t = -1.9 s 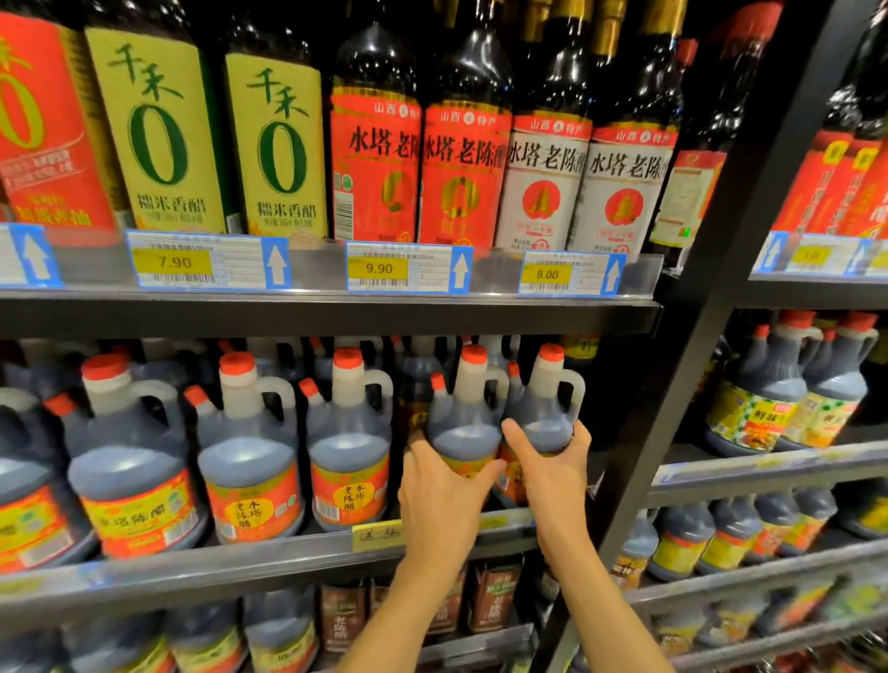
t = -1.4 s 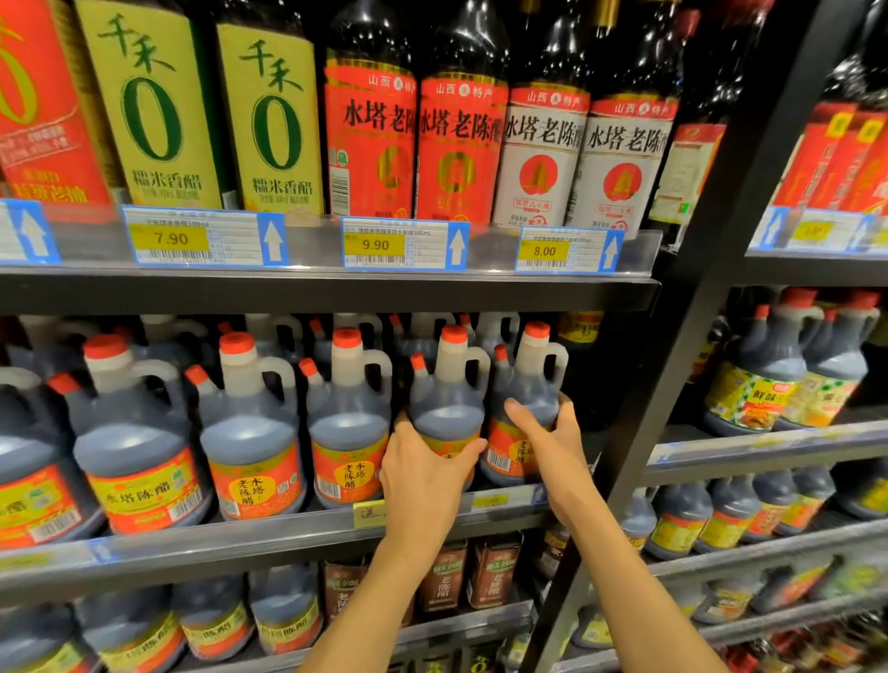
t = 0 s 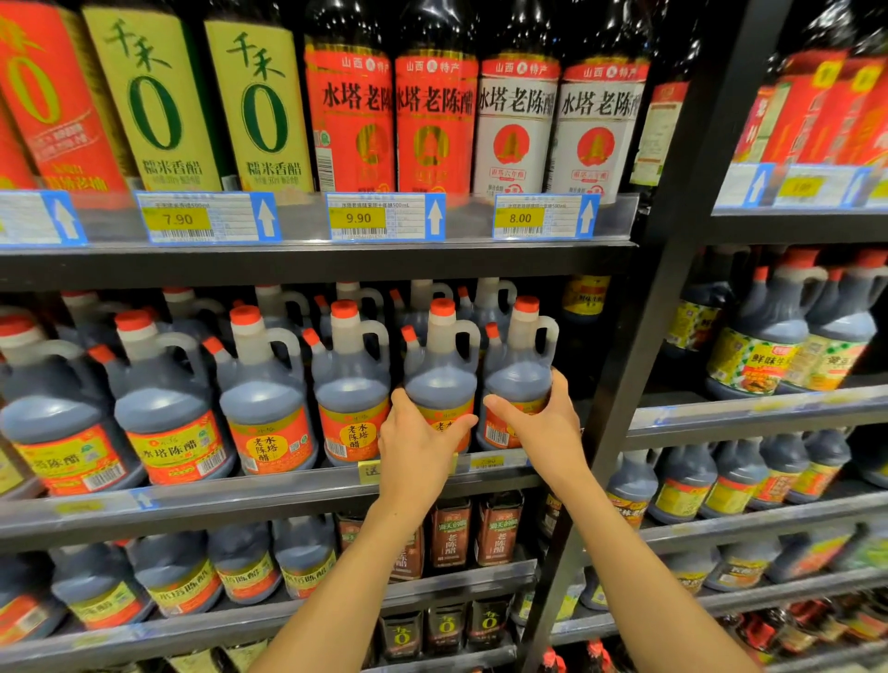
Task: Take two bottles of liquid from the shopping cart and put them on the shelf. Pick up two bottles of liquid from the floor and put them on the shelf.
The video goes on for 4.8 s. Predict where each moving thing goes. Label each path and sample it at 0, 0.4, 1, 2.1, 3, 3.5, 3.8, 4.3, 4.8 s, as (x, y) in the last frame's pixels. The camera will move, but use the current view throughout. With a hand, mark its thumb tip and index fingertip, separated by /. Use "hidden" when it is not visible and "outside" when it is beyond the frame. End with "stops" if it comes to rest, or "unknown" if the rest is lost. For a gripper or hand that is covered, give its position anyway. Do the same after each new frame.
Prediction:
left hand: (475, 414)/(421, 396) (475, 416)/(422, 401) (457, 446)/(416, 421) outside outside outside outside outside outside
right hand: (490, 398)/(531, 363) (490, 400)/(533, 365) (501, 435)/(544, 391) outside outside outside outside outside outside

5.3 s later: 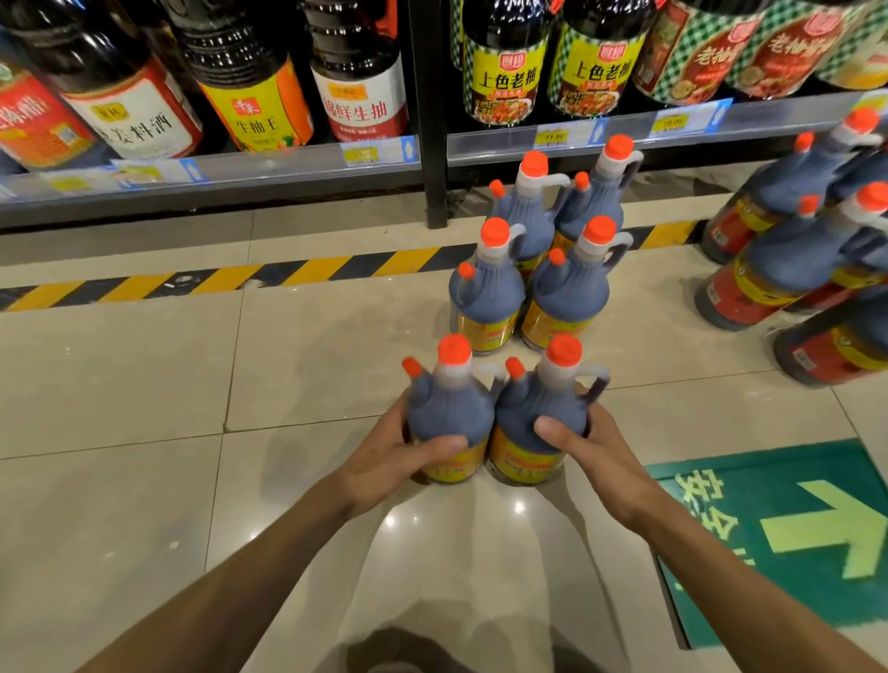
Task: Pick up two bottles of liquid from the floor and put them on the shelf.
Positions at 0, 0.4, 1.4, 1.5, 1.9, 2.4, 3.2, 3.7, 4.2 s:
soy sauce jug with yellow label: (450, 419) (447, 387) hidden hidden hidden hidden hidden hidden hidden
soy sauce jug with yellow label: (538, 419) (530, 394) hidden hidden hidden hidden hidden hidden hidden
left hand: (465, 447)/(453, 393) (458, 377)/(453, 354) unknown
right hand: (537, 430)/(529, 388) (526, 371)/(519, 348) unknown

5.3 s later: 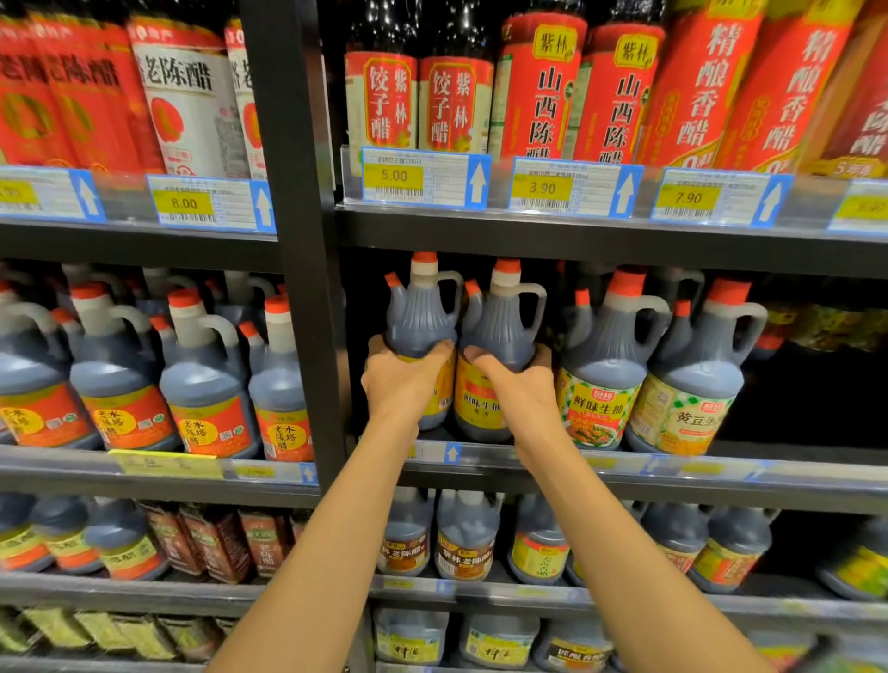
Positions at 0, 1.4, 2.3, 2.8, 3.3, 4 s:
soy sauce jug with yellow label: (420, 347) (423, 319) (425, 311) stops
soy sauce jug with yellow label: (494, 361) (484, 323) (483, 316) stops
left hand: (441, 338)/(402, 334) (439, 307)/(402, 300) (442, 297)/(406, 293) (436, 298)/(407, 295) (441, 301)/(411, 299) (450, 297)/(403, 301)
right hand: (469, 345)/(512, 336) (469, 296)/(483, 302) (465, 286)/(482, 295) (473, 295)/(488, 296) (475, 295)/(490, 298) (476, 284)/(492, 299)

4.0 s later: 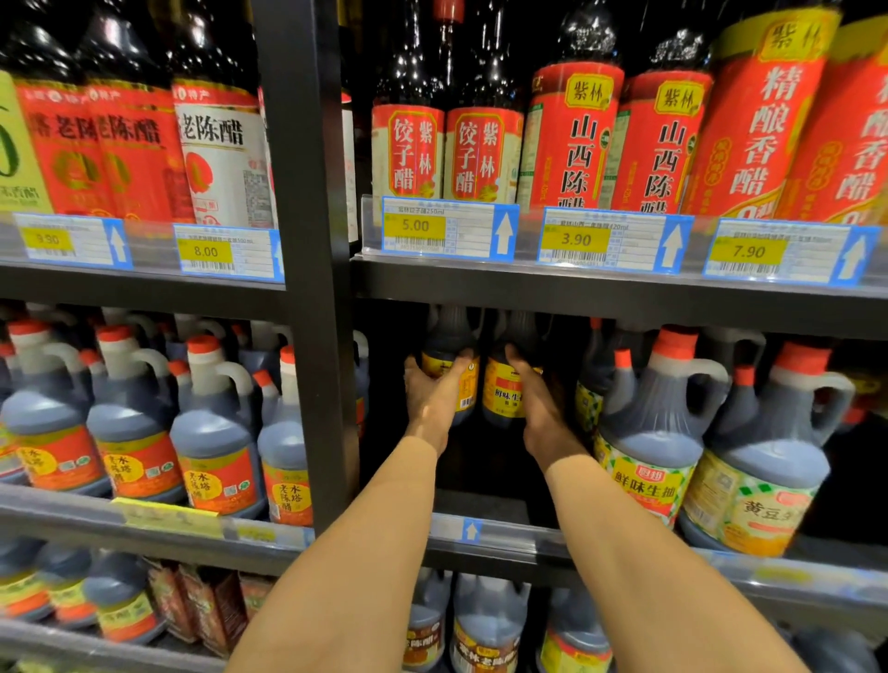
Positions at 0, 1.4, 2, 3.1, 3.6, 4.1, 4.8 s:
left hand: (475, 352)/(427, 353) (433, 661)/(414, 536) outside outside outside outside outside
right hand: (503, 339)/(521, 354) (480, 639)/(530, 550) outside outside outside outside outside

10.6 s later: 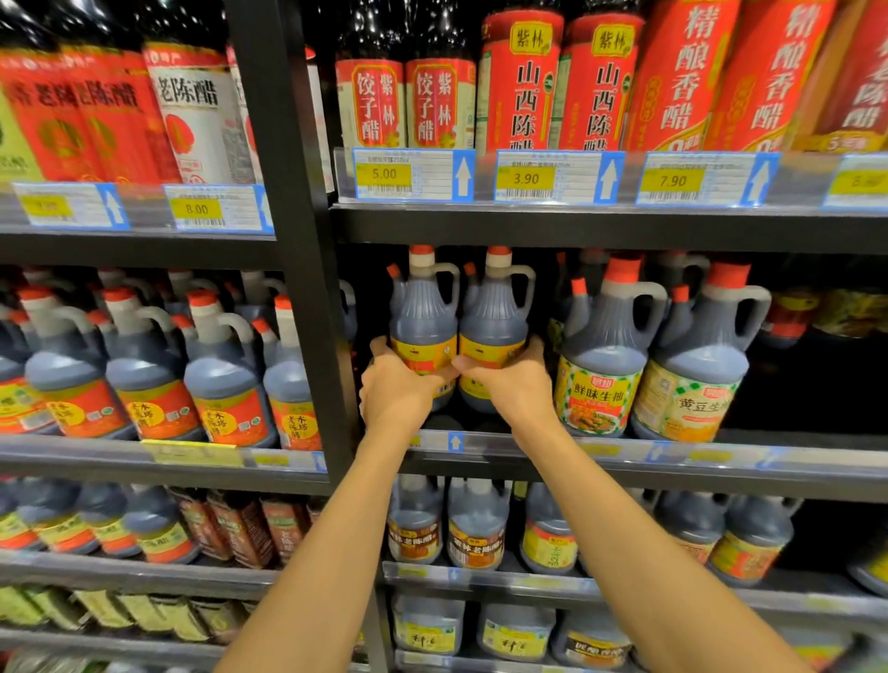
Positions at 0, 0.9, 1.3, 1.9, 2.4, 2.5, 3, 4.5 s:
left hand: (454, 364)/(394, 345) (457, 366)/(401, 342) (455, 365)/(396, 337) (452, 364)/(403, 341) (451, 364)/(401, 341) (451, 364)/(401, 341) (444, 370)/(394, 329) outside
right hand: (456, 359)/(511, 334) (467, 360)/(512, 343) (470, 355)/(506, 340) (472, 352)/(509, 340) (479, 351)/(509, 345) (473, 355)/(507, 346) (483, 377)/(522, 339) outside

